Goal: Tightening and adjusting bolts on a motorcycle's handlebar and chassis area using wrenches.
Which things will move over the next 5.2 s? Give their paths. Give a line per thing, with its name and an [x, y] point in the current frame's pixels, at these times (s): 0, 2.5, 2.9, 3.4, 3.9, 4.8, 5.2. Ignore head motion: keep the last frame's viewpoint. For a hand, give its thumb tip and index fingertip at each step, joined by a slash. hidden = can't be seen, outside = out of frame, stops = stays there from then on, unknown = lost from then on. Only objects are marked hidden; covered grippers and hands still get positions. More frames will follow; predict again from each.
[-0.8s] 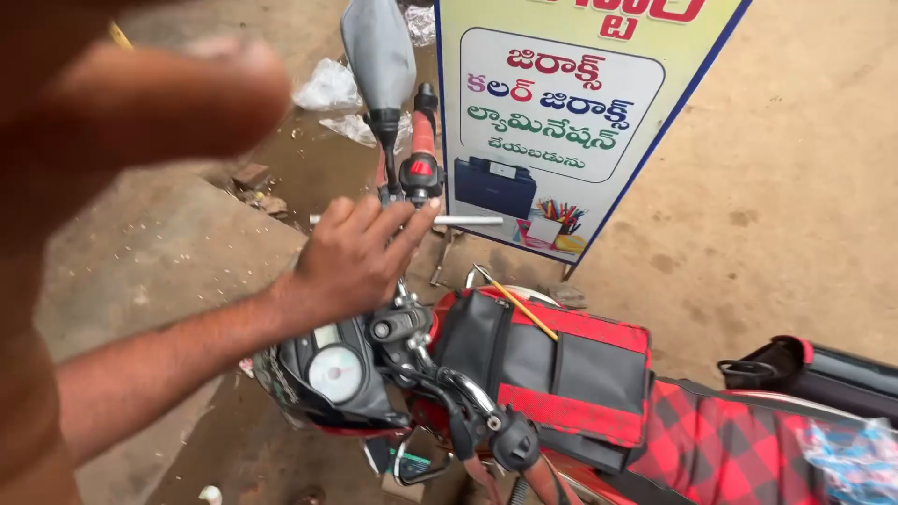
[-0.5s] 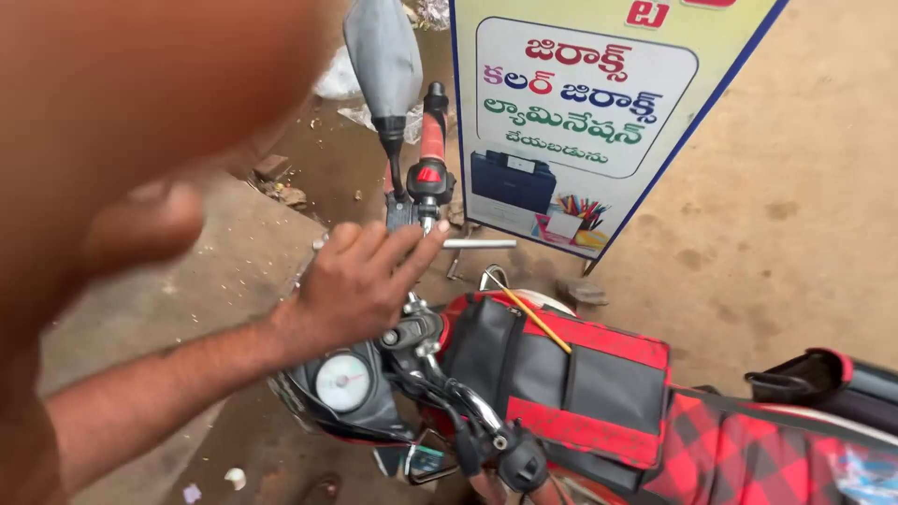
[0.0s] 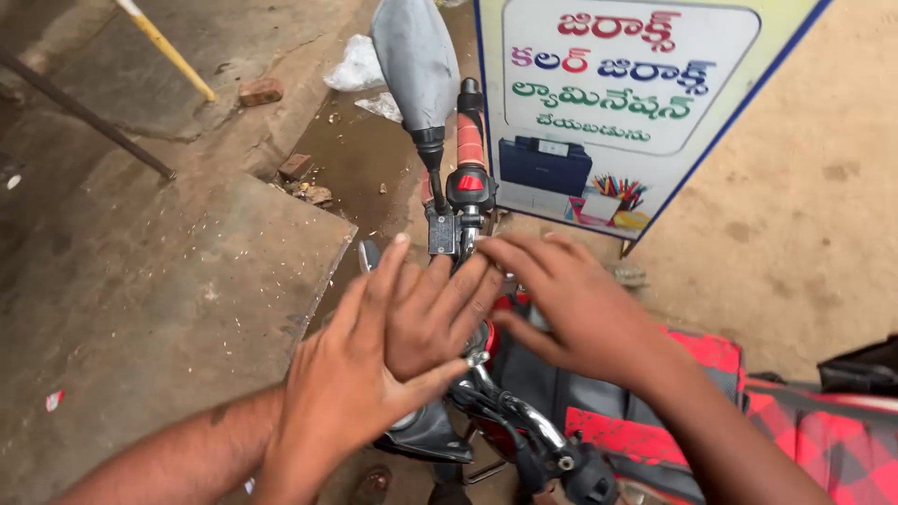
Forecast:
T-handle socket wrench: hidden [535, 307] [495, 316] [500, 263] [509, 308] [510, 306] [450, 275]
right hand: [485, 317]/[469, 237] [576, 276]/[523, 285] [489, 334]/[461, 327] [457, 249]/[488, 238] [433, 239]/[460, 257] [521, 249]/[492, 267] [429, 253]/[437, 244]

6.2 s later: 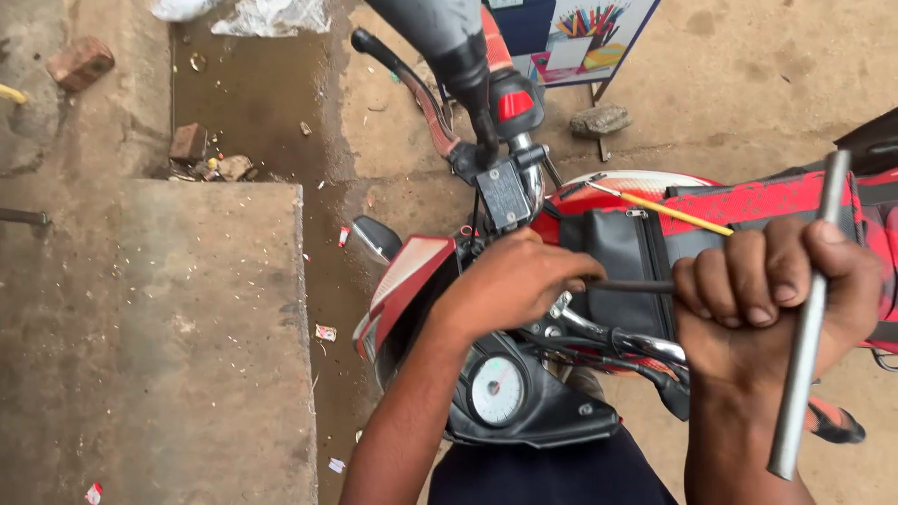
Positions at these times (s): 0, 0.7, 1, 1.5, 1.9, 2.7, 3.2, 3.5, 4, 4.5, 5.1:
T-handle socket wrench: [716, 289] [722, 295] [718, 293] [691, 285] [672, 303] [728, 289] [771, 387] [733, 291] [732, 303] [754, 304] [795, 342]
left hand: [583, 292]/[598, 275] [589, 292]/[596, 280] [578, 298]/[599, 275] [568, 291]/[594, 272] [554, 279]/[580, 267] [530, 307]/[545, 289] [497, 296]/[494, 289] [495, 294]/[492, 289] [494, 297]/[492, 288] [495, 302]/[498, 284] [553, 376]/[557, 370]
right hand: [833, 227]/[794, 306] [839, 239]/[801, 316] [796, 226]/[756, 269] [759, 256]/[767, 238] [661, 315]/[640, 307] [714, 182]/[672, 168] [736, 337]/[717, 309] [854, 263]/[773, 265] [818, 259]/[785, 297] [846, 264]/[811, 303] outside

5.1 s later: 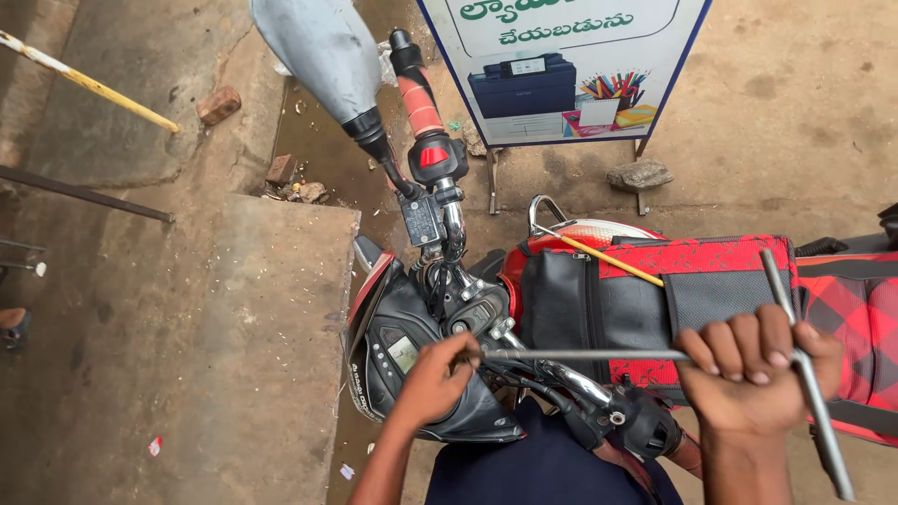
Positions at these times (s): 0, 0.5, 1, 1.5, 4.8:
T-handle socket wrench: [673, 356] [693, 389] [687, 399] [635, 392] hidden
left hand: [468, 366]/[473, 362] [485, 358]/[492, 367] [498, 346]/[509, 344] [523, 366]/[518, 366] [376, 407]/[385, 396]
right hand: [803, 335]/[778, 376] [861, 373]/[827, 418] [852, 415]/[806, 450] [717, 387]/[697, 427] unknown

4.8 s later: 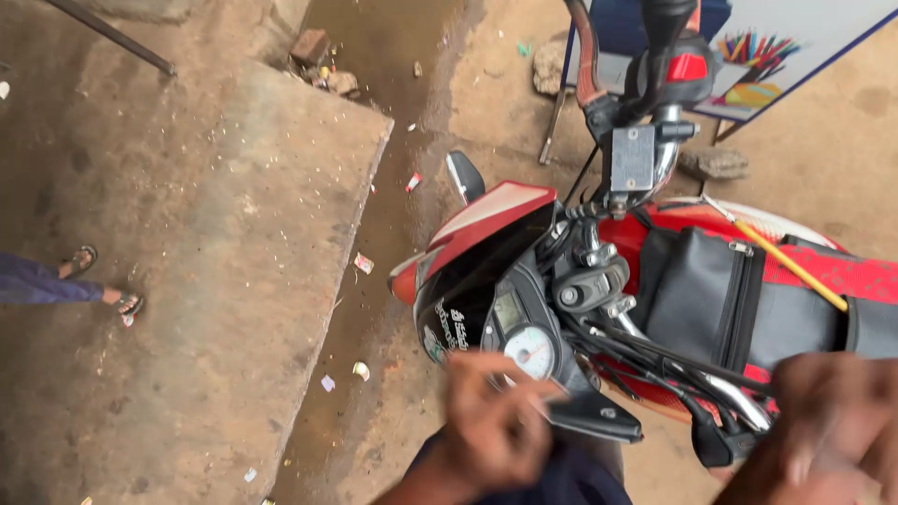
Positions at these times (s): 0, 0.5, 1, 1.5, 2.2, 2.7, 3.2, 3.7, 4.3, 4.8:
T-handle socket wrench: hidden [792, 400] [844, 417] [725, 370] [834, 402] [767, 383] [793, 394] [834, 413] [777, 416] [804, 444]
left hand: [546, 407]/[562, 395] [517, 368]/[529, 353] [506, 366]/[520, 353] [516, 358]/[526, 348] [534, 372]/[546, 367] [534, 376]/[546, 366] [625, 393]/[644, 350] [666, 379]/[673, 363] [645, 366]/[666, 351] [644, 365]/[671, 357]

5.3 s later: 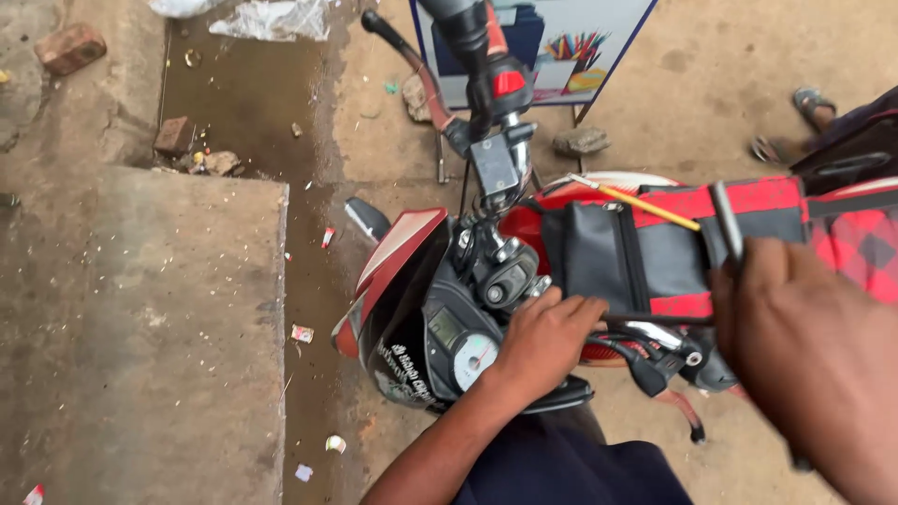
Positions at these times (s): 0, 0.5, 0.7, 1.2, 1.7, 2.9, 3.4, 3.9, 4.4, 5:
T-handle socket wrench: [702, 321] [697, 343] [693, 325] [681, 332] [668, 302] [681, 332] [719, 304] [655, 328] [689, 375] [705, 369]
left hand: [584, 324]/[595, 311] [496, 279]/[505, 267] [474, 281]/[483, 269] [471, 279]/[479, 269] [465, 288]/[473, 278] [470, 284]/[475, 273] [484, 278]/[491, 268] [517, 321]/[521, 308] [512, 326]/[509, 324] [510, 317]/[512, 315]
right hand: [718, 278]/[765, 281] [660, 302]/[697, 351] [671, 351]/[685, 342] [797, 326]/[756, 337] [660, 249]/[650, 242] [706, 300]/[677, 306] [757, 332]/[729, 302] [698, 332]/[672, 295] [828, 377]/[764, 371] [710, 387]/[697, 360]

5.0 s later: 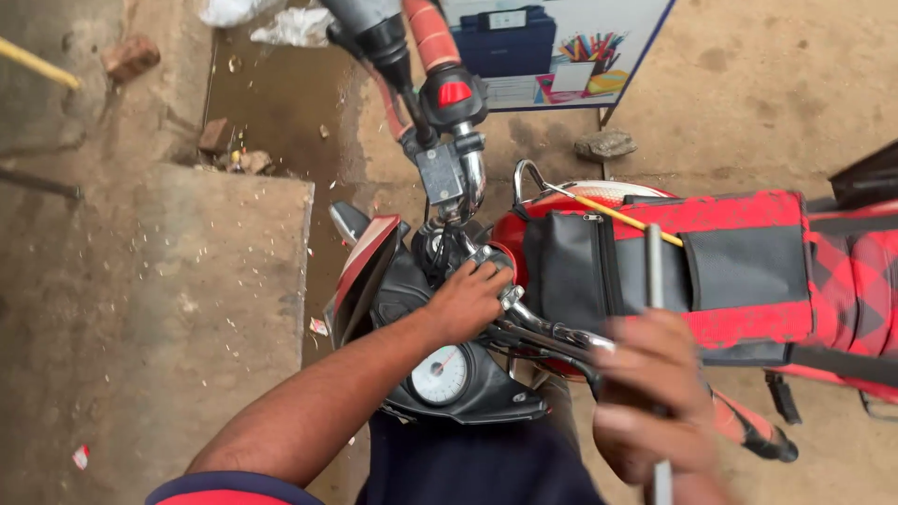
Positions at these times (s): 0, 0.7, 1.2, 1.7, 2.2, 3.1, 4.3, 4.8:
T-handle socket wrench: [624, 379] [636, 347] [668, 365] [638, 376] [650, 383] [702, 399] [689, 429] [581, 364]
left hand: [487, 317]/[490, 315] [488, 317]/[492, 314] [493, 321]/[488, 320] [492, 317]/[495, 317] [487, 319]/[492, 318] [489, 321]/[493, 313] [447, 474]/[474, 471] [499, 489]/[481, 499]
right hand: [626, 398]/[618, 368] [692, 366]/[646, 344] [695, 395]/[670, 373] [666, 403]/[639, 381] [701, 379]/[640, 359] [812, 434]/[744, 442] [881, 419]/[839, 449] [622, 342]/[559, 356]

